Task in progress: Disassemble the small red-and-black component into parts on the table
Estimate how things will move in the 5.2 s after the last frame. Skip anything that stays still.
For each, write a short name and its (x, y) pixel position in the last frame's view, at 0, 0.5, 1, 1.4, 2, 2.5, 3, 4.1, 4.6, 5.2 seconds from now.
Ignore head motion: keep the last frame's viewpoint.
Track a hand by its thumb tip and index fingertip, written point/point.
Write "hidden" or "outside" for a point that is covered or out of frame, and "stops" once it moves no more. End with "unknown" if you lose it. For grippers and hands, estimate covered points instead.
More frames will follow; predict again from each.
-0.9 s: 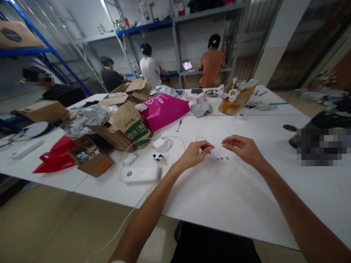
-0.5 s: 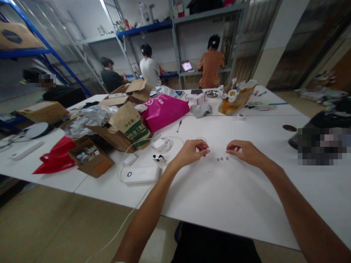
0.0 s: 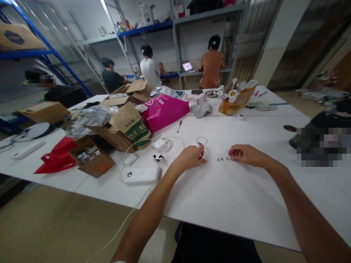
small red-and-black component: (200, 156) (198, 160) (198, 160) (198, 160) (198, 160) (198, 160) (198, 160) hidden (215, 151) (217, 147)
left hand: (205, 162)/(203, 158) (205, 146)/(204, 145) (205, 147)/(203, 144) (205, 147)/(205, 145) (202, 142)/(203, 143) (207, 148)/(205, 143) (202, 145)/(205, 143) (215, 155)/(222, 148) (215, 153)/(219, 152) (215, 151)/(217, 148)
right hand: (230, 158)/(230, 157) (229, 152)/(230, 152) (239, 135)/(237, 139) (235, 137)/(234, 141) (234, 138)/(233, 142) (232, 139)/(232, 144) (232, 140)/(232, 144) (216, 153)/(213, 154) (217, 152)/(212, 153) (220, 146)/(218, 152)

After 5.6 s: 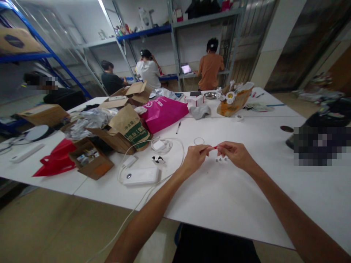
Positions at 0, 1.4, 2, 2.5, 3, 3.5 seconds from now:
small red-and-black component: (215, 148) (214, 149) (214, 149) (207, 137) (205, 139) (204, 155)
left hand: (212, 148)/(213, 153) (214, 148)/(215, 151) (216, 149)/(215, 154) (206, 140)/(206, 141) (209, 145)/(209, 136) (206, 160)/(210, 154)
right hand: (217, 148)/(216, 151) (218, 149)/(217, 148) (219, 148)/(218, 146) (232, 136)/(233, 133) (232, 136)/(233, 135) (234, 145)/(235, 145)

